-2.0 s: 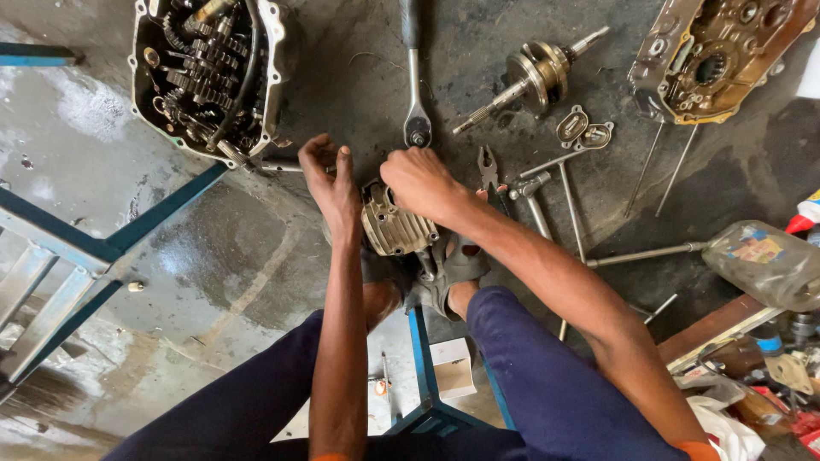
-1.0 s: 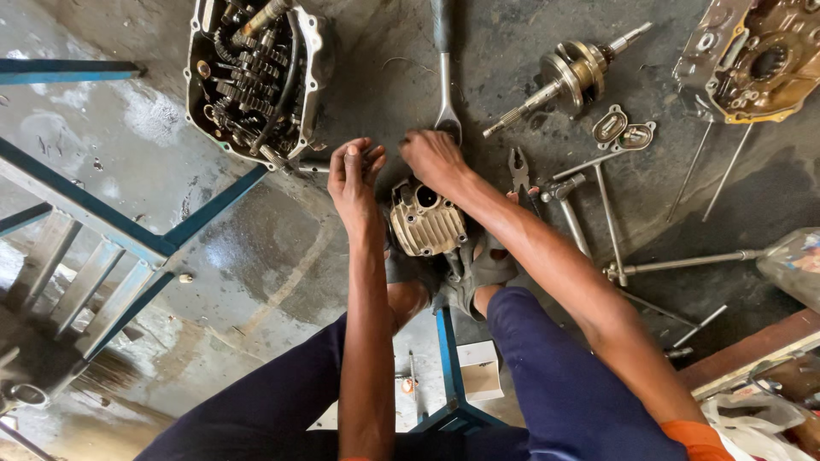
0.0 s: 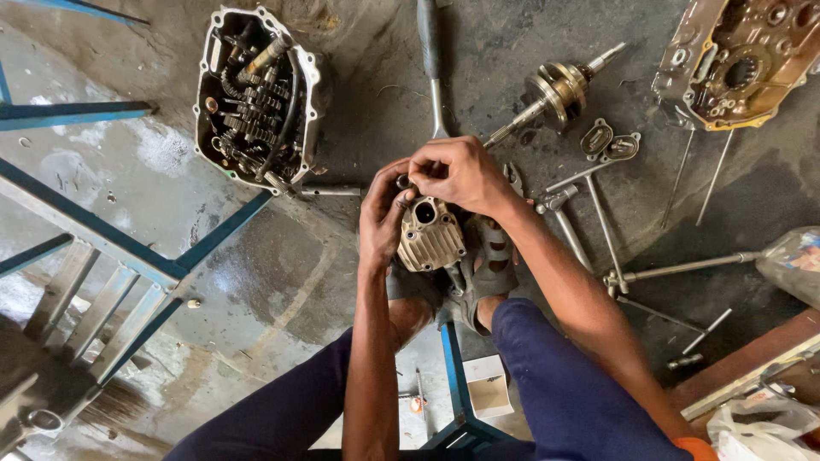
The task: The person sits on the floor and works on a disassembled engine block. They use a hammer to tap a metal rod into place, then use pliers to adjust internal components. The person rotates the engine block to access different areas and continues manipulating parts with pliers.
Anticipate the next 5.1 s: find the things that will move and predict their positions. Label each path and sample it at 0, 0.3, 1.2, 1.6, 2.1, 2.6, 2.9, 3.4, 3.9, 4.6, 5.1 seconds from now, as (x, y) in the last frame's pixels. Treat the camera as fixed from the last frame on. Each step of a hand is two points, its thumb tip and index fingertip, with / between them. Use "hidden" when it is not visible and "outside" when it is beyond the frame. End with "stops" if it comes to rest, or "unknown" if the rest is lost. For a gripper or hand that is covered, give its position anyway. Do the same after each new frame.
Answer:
finned cylinder head with intake pipe: (429, 234) (429, 234) (429, 234) (429, 234) (429, 234) (429, 234) (429, 234) (429, 234) (429, 234) (434, 257) (429, 248)
small valve spring with retainer: (404, 182) (407, 184) (413, 183) (425, 182) (426, 184) hidden hidden hidden hidden hidden hidden
left hand: (414, 191)/(411, 165) (415, 191)/(411, 167) (422, 190)/(416, 171) (430, 191)/(423, 169) (435, 191)/(430, 162) (119, 53)/(93, 32) (195, 112)/(158, 92) (209, 120)/(188, 99) (215, 112)/(189, 93) (438, 214)/(471, 197) (428, 227)/(480, 206)
right hand: (412, 179)/(413, 171) (410, 178)/(417, 170) (422, 189)/(425, 172) (430, 185)/(438, 168) (430, 188)/(434, 168) (484, 179)/(481, 146) (494, 188)/(494, 156) (476, 203)/(476, 176) (538, 197)/(545, 183) (623, 287)/(634, 274) (565, 296)/(571, 285)

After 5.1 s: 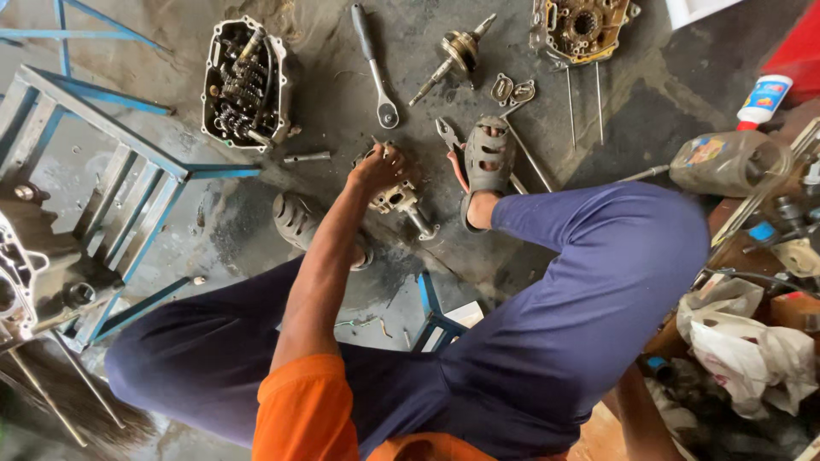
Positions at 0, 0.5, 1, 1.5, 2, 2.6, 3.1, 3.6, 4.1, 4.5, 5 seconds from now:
finned cylinder head with intake pipe: (388, 186) (381, 209) (385, 203) stops
steel-handled ball-peen hammer: (516, 183) (516, 183) (516, 183) (516, 183) (516, 183) (516, 183) (506, 170) (506, 156) (499, 96) (398, 180) (402, 166)
tubular metal socket: (307, 156) (307, 156) (307, 156) (307, 156) (307, 156) (304, 172) (349, 180) (378, 189) (382, 179) stops
left hand: (390, 183)/(427, 156) (394, 211)/(340, 203) (411, 203)/(350, 204) (366, 166)/(323, 165) (301, 151)/(296, 138) (303, 157)/(314, 184) (352, 185)/(345, 172) (382, 198)/(378, 179) (386, 187)/(377, 165) (384, 190)/(378, 164) (389, 194)/(381, 169)
right hand: (527, 243)/(531, 235) (517, 248)/(520, 241) (523, 255)/(525, 249) (543, 269)/(546, 262) (530, 264)/(532, 258) (528, 195)/(532, 187) (515, 197)/(521, 182) (508, 175)/(519, 175) (520, 144)/(510, 146) (421, 193)/(423, 207) (429, 188)/(433, 204)

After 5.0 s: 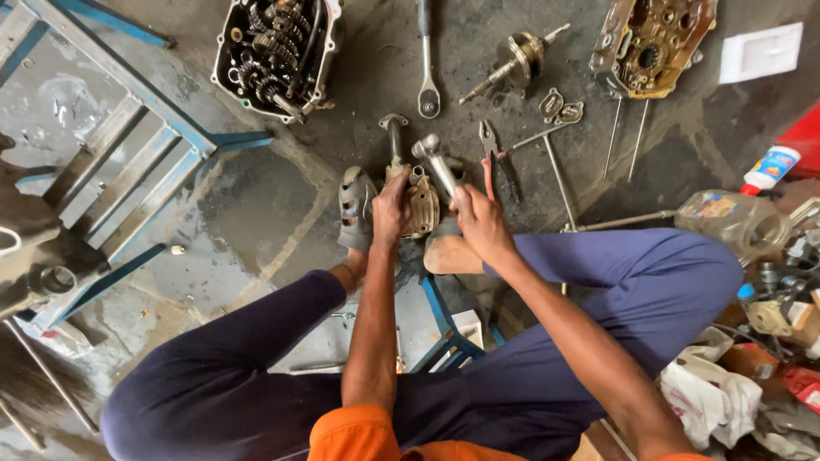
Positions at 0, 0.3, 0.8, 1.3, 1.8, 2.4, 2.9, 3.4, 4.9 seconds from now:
steel-handled ball-peen hammer: (439, 168) (480, 158) (440, 191) (460, 175) (491, 165) (456, 178) (474, 179) (474, 190) (497, 177)
left hand: (412, 191)/(410, 163) (415, 177)/(408, 155) (414, 182)/(414, 160) (413, 181)/(412, 162) (416, 173)/(411, 160) (417, 185)/(417, 164) (417, 186)/(414, 163) (414, 186)/(412, 165) (416, 179)/(414, 167)
right hand: (462, 196)/(458, 211) (494, 183)/(481, 206) (457, 198)/(453, 217) (474, 197)/(470, 213) (499, 192)/(488, 211) (466, 217)/(467, 213) (472, 219)/(470, 223) (463, 219)/(462, 223) (491, 214)/(482, 223)

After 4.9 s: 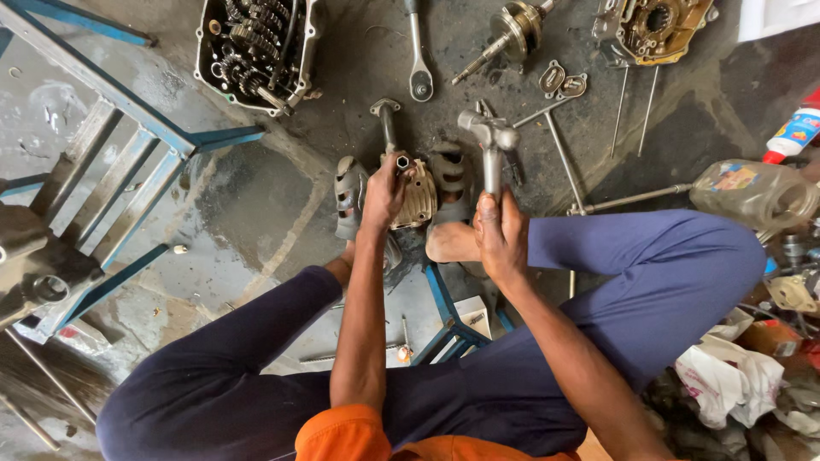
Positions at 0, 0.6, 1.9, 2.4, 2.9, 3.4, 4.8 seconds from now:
steel-handled ball-peen hammer: (492, 161) (468, 192) (519, 137) stops
tubular metal socket: (401, 165) (404, 167) hidden (291, 171) stops
small valve spring with retainer: hidden hidden hidden hidden (374, 145) (376, 134) (382, 122)
left hand: (412, 167)/(409, 154) (410, 168)/(409, 154) (317, 150)/(277, 139) (358, 130)/(347, 119) (374, 127)/(378, 121) (367, 132)/(372, 119) (382, 121)/(369, 101)
right hand: (487, 200)/(480, 209) (454, 207)/(455, 207) (397, 173)/(393, 162) (407, 162)/(402, 157) (382, 91)/(382, 89) (385, 59)/(385, 56) (383, 111)/(385, 111)

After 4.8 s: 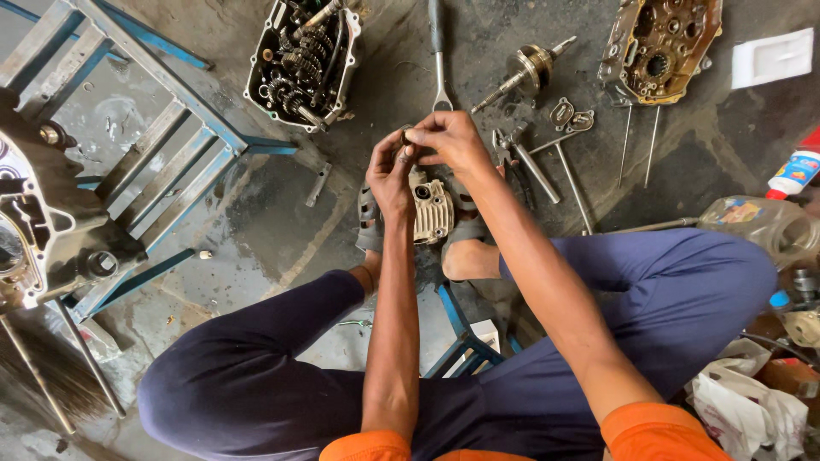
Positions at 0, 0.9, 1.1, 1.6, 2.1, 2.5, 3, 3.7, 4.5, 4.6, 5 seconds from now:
small valve spring with retainer: (407, 141) (382, 151) (381, 151) (411, 152) (409, 150) (357, 127) hidden hidden hidden hidden hidden
left hand: (409, 140)/(398, 122) (381, 140)/(378, 127) (381, 139)/(377, 128) (408, 141)/(406, 135) (405, 144)/(397, 135) (356, 117)/(357, 108) (257, 50)/(249, 46) (258, 72)/(255, 61) (264, 75)/(261, 65) (269, 74)/(261, 67) (246, 71)/(237, 67)
right hand: (409, 131)/(411, 132) (420, 189)/(415, 185) (417, 186)/(415, 179) (417, 154)/(412, 113) (414, 156)/(408, 114) (407, 141)/(410, 96) (439, 130)/(455, 94) (442, 137)/(455, 105) (434, 144)/(443, 115) (435, 143)/(444, 114) (444, 122)/(453, 93)

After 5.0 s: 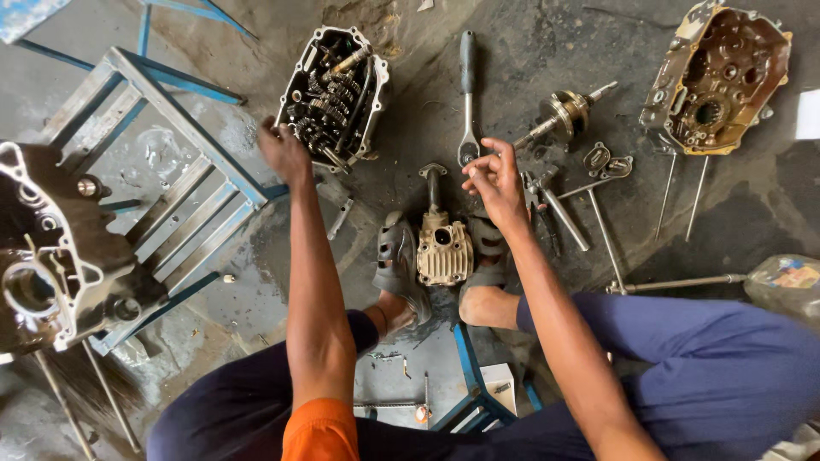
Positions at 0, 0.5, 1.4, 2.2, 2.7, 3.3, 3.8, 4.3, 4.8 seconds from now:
finned cylinder head with intake pipe: (443, 251) (443, 251) (435, 242) (565, 323) (506, 273) (66, 350) outside (111, 319) (505, 296)
left hand: (276, 108)/(268, 104) (354, 171)/(325, 124) (310, 249)/(186, 198) (418, 254)/(442, 196) (418, 203)/(487, 190) outside/(43, 331) outside/(11, 424) outside/(49, 283) (365, 241)/(467, 184)
right hand: (469, 166)/(480, 137) (452, 210)/(500, 185) (410, 244)/(461, 210) (575, 366)/(628, 248) (499, 323)/(582, 220) (463, 223)/(444, 191) (396, 113)/(400, 90) (406, 121)/(418, 95) (502, 418)/(703, 281)

